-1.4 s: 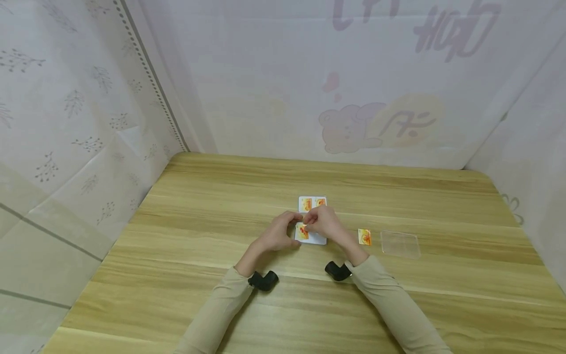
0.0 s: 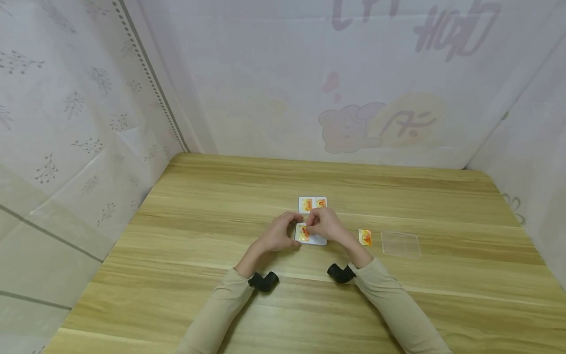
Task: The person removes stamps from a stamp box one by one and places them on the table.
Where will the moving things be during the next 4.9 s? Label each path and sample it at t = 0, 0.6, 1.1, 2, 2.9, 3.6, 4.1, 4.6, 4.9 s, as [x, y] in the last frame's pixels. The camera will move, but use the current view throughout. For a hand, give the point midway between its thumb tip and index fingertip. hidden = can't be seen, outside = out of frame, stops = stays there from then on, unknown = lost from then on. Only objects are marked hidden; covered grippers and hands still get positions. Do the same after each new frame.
yellow and red stamp: [304, 233] [307, 232] [315, 233] [325, 231] [336, 231] [341, 233] stops
right hand: [301, 230] [305, 229] [311, 228] [320, 227] [331, 226] [338, 228] stops

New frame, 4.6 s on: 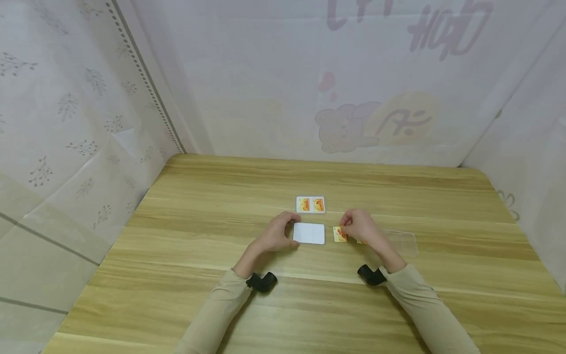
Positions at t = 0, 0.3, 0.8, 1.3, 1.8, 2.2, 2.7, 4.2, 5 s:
left hand: [292, 233] [292, 234] [292, 233] [297, 226] [310, 220] [321, 219] [343, 222] [382, 236] [381, 240]
right hand: [336, 230] [337, 230] [337, 230] [345, 221] [357, 220] [369, 222] [380, 224] [405, 236] [404, 245]

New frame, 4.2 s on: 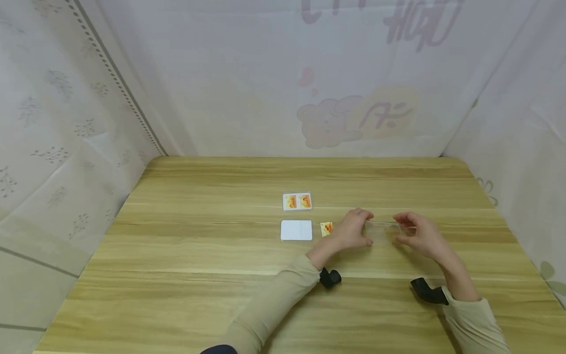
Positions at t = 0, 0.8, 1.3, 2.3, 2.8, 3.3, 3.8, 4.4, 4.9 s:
clear plastic box lid: [382, 233] [382, 233] [382, 232] [374, 225] [362, 225] [349, 224] [337, 224] [325, 223] [314, 223]
left hand: [367, 229] [367, 234] [368, 232] [359, 224] [348, 224] [333, 224] [321, 224] [309, 222] [297, 222]
right hand: [389, 229] [389, 237] [389, 238] [382, 230] [372, 230] [357, 229] [345, 227] [334, 224] [322, 223]

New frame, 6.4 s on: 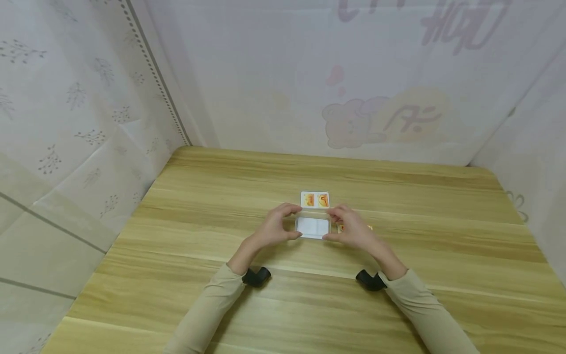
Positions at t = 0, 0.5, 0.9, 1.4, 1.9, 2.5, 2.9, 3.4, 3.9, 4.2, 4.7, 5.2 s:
left hand: [295, 223] [295, 225] [295, 226] [294, 227] [295, 228] [295, 227] [296, 227] [296, 228] [295, 229] [292, 215] [293, 201] [296, 200]
right hand: [318, 227] [319, 230] [318, 231] [317, 231] [317, 231] [318, 232] [319, 232] [318, 233] [318, 234] [320, 220] [319, 206] [319, 201]

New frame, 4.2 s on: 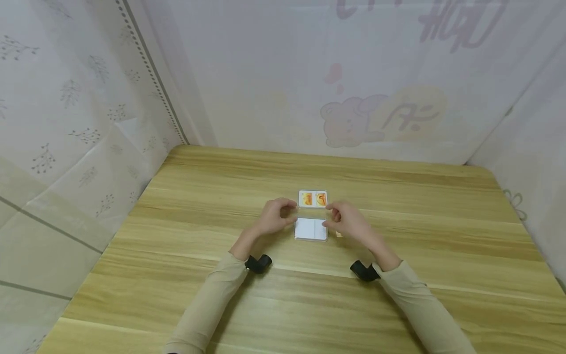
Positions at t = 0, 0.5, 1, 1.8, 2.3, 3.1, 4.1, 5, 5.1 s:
clear plastic box lid: [313, 199] [313, 199] [313, 199] [313, 199] [313, 198] [313, 198] [321, 196] [337, 197] [339, 197]
left hand: [290, 214] [291, 200] [294, 199] stops
right hand: [318, 219] [317, 205] [317, 200] [312, 199] [311, 199] [311, 199] [322, 199] [339, 199] [342, 199]

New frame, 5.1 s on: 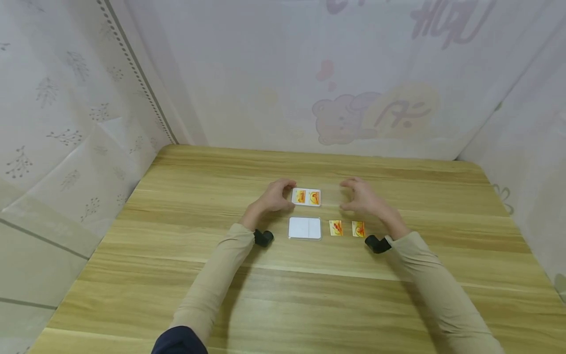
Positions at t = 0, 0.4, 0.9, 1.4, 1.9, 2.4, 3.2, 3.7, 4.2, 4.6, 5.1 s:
clear plastic box lid: [333, 195] [340, 195] [350, 195] [361, 196] [373, 199] [382, 201] [388, 203] stops
right hand: [335, 196] [341, 196] [351, 197] [363, 199] [375, 201] [385, 203] [390, 205] [390, 205] [383, 200] [370, 195] [354, 192]

